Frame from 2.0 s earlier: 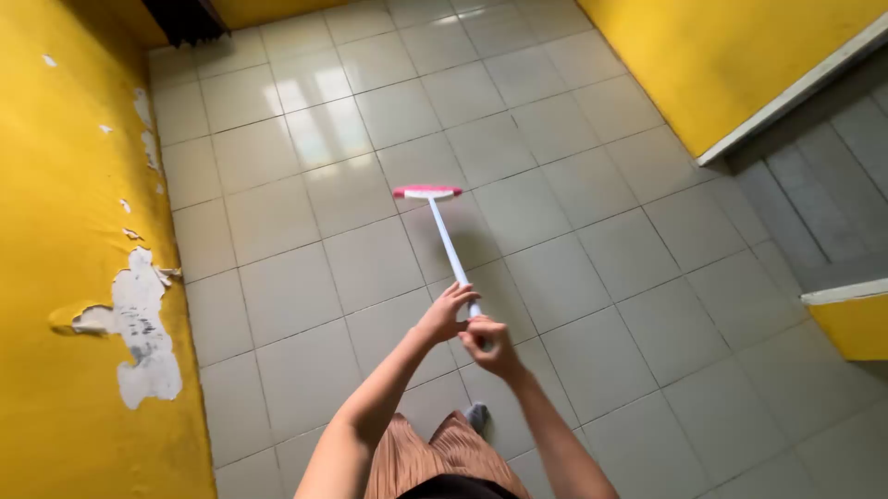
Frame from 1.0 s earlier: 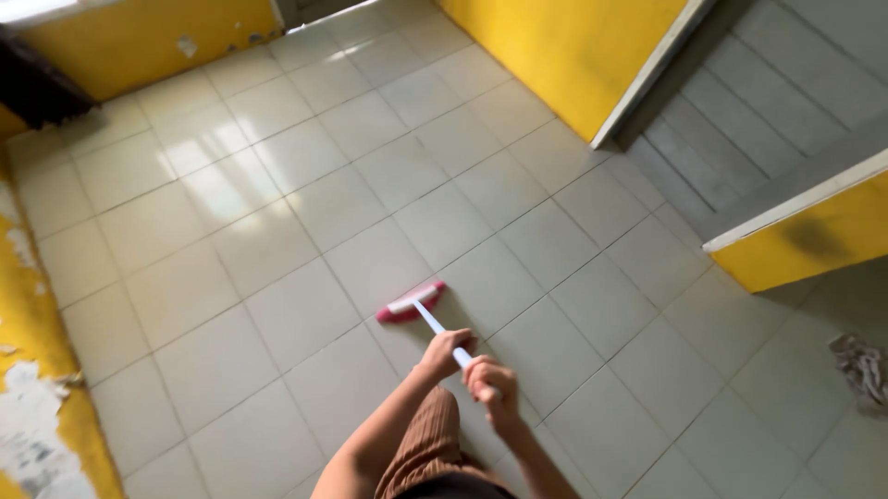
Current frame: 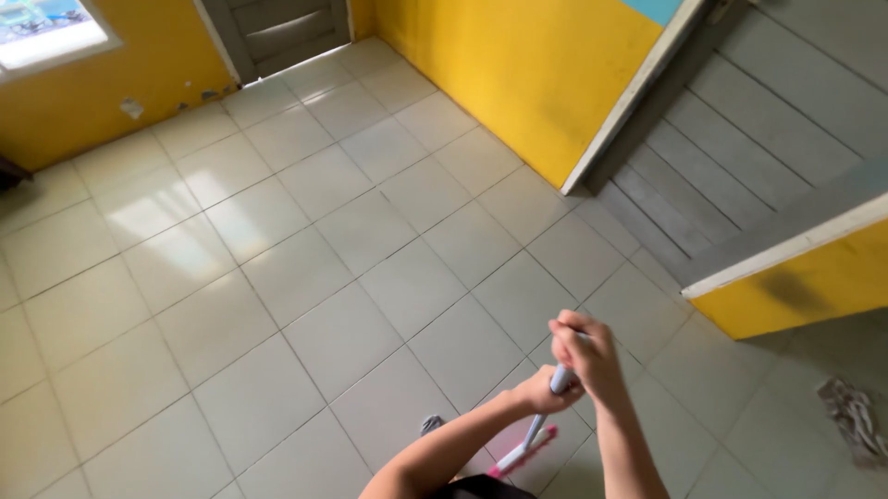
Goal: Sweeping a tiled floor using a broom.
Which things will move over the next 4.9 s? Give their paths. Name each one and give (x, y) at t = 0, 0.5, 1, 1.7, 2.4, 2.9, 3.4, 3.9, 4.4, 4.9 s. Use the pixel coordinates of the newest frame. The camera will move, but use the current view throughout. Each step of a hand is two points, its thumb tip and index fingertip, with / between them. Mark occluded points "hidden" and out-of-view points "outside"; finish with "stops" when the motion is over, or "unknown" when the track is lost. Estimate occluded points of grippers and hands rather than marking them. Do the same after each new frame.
pink and white broom with a pale blue handle: (537, 424) (450, 315) (433, 243) (668, 233) (568, 186) (599, 136) (675, 129) (582, 87) (583, 57) (623, 33)
left hand: (579, 392)/(574, 393) (507, 338)/(504, 334) (477, 276)/(470, 272) (674, 257)/(666, 258) (589, 225)/(587, 224) (635, 168)/(634, 165) (680, 132)/(678, 128) (603, 122)/(599, 121) (610, 77)/(603, 83) (618, 52)/(612, 57)
right hand: (559, 326)/(568, 348) (513, 316)/(520, 335) (504, 257)/(505, 265) (696, 183)/(699, 195) (647, 194)/(647, 206) (699, 124)/(693, 133) (679, 64)/(690, 71) (655, 61)/(658, 69) (665, 25)/(664, 33) outside

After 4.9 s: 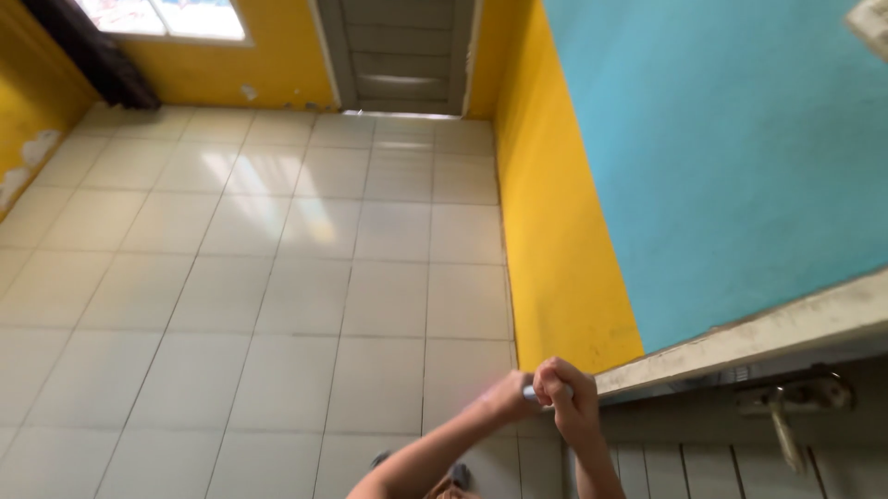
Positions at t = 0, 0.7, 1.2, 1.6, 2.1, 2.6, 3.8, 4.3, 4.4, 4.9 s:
pink and white broom with a pale blue handle: (530, 392) (463, 291) (523, 260) (439, 219) (451, 161) (494, 140) (319, 248) (295, 337) (283, 295) (232, 258)
left hand: (550, 395)/(544, 392) (536, 316)/(525, 316) (544, 263)/(539, 267) (489, 234)/(488, 235) (516, 176)/(513, 177) (515, 157)/(512, 157) (370, 217)/(365, 231) (310, 297)/(316, 306) (303, 258)/(305, 271) (285, 248)/(286, 258)
right hand: (546, 372)/(547, 390) (573, 323)/(569, 336) (527, 218)/(528, 229) (500, 200)/(503, 217) (540, 120)/(544, 138) (493, 90)/(501, 102) (367, 143)/(373, 156) (301, 250)/(314, 250) (290, 218)/(303, 220) (243, 245)/(250, 242)

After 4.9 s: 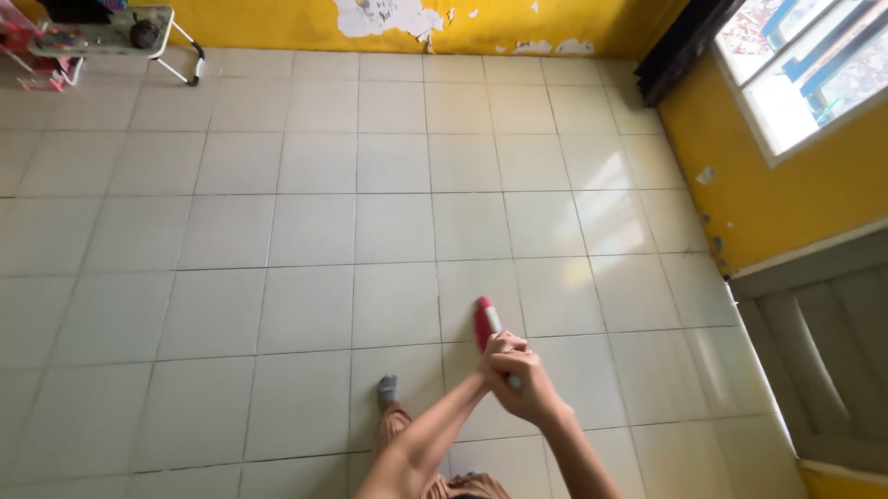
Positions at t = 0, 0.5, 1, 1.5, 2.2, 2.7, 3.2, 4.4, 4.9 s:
pink and white broom with a pale blue handle: (491, 324) (429, 250) (258, 271) (358, 197) (465, 137) (349, 104) (425, 90) (291, 5) (343, 4)
left hand: (526, 351)/(516, 354) (456, 299)/(451, 293) (328, 266)/(319, 275) (413, 216)/(411, 218) (467, 172)/(474, 167) (409, 123)/(403, 124) (472, 113)/(469, 108) (349, 30)/(343, 36) (395, 35)/(396, 34)
right hand: (495, 371)/(500, 378) (405, 300)/(403, 297) (332, 241)/(331, 249) (366, 170)/(374, 183) (397, 134)/(411, 133) (422, 74)/(424, 87) (473, 55)/(475, 65) outside outside

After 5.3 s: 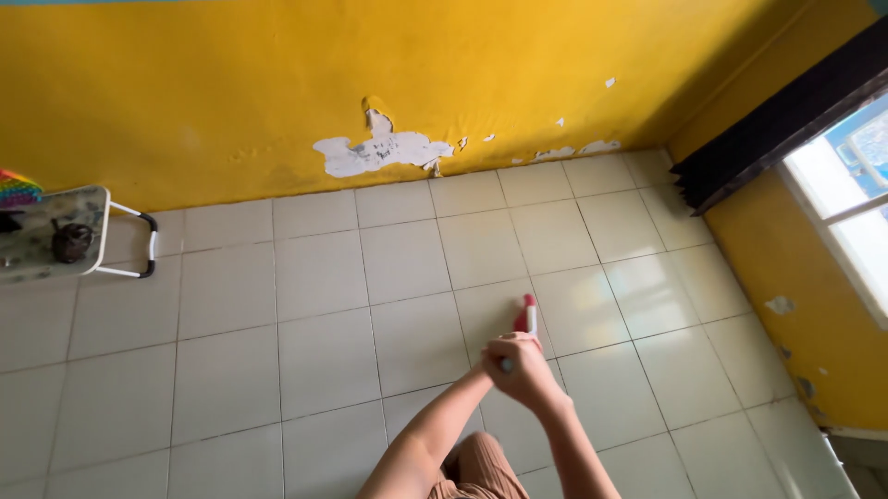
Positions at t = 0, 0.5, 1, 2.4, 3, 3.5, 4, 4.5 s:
pink and white broom with a pale blue handle: (529, 322) (485, 262) (393, 237) (443, 108) (448, 121) (528, 110) (573, 136) (605, 150)
left hand: (547, 347)/(549, 344) (530, 298)/(527, 293) (449, 252)/(441, 244) (496, 138)/(492, 140) (483, 160)/(490, 156) (546, 168)/(557, 167) (591, 189)/(599, 188) (603, 211)/(603, 207)
right hand: (487, 352)/(497, 361) (516, 312)/(540, 314) (477, 228)/(480, 240) (513, 92)/(516, 104) (526, 108)/(524, 120) (599, 114)/(591, 128) (626, 124)/(618, 141) (585, 141)/(594, 152)

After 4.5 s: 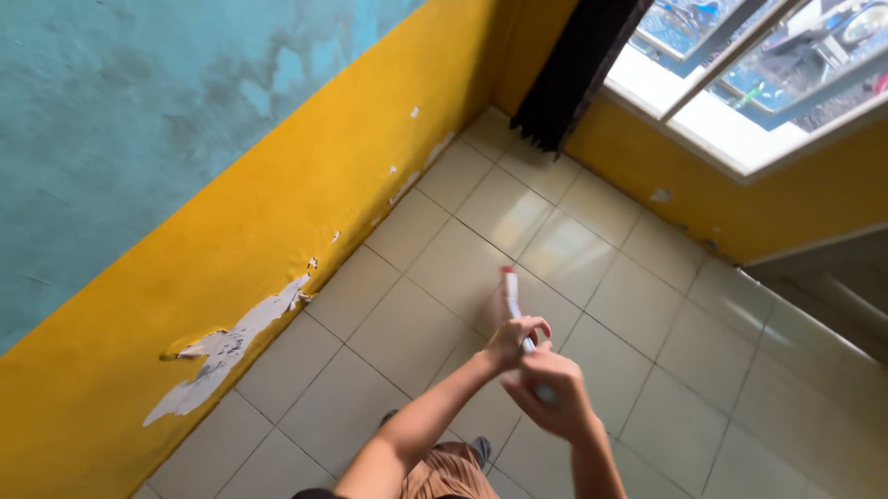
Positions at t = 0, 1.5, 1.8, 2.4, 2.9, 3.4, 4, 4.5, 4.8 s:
pink and white broom with a pale blue handle: (515, 310) (680, 397) (700, 455) (701, 426) (825, 479) outside (883, 496) outside outside
left hand: (548, 350)/(543, 341) (641, 407)/(644, 414) outside/(664, 488) (661, 459)/(648, 445) outside outside outside outside outside
right hand: (509, 381)/(528, 388) (620, 493)/outside outside (694, 485)/outside outside outside outside outside outside

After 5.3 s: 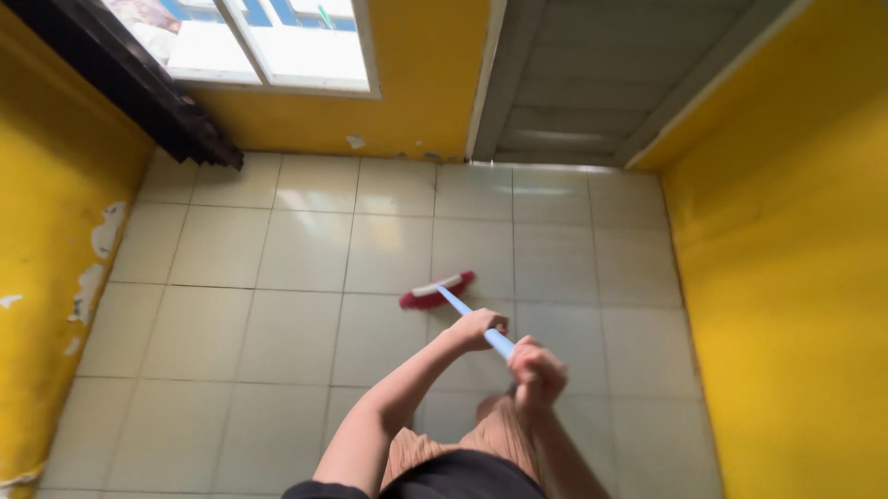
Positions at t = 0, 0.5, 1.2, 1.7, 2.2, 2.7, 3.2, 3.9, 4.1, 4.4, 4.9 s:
pink and white broom with a pale blue handle: (459, 305) (531, 273) (634, 327) (555, 288) (519, 274) (355, 462) outside outside outside outside outside
left hand: (501, 336)/(500, 335) (589, 304)/(575, 298) (679, 320)/(677, 317) (590, 314)/(586, 302) (568, 290)/(551, 300) (426, 394)/(417, 413) outside outside outside (44, 445)/(49, 460) (0, 338)/outside
right hand: (528, 359)/(527, 376) (655, 328)/(645, 318) (773, 303)/(770, 326) (676, 325)/(674, 345) (624, 332)/(623, 352) (443, 484)/(472, 483) outside outside outside outside outside

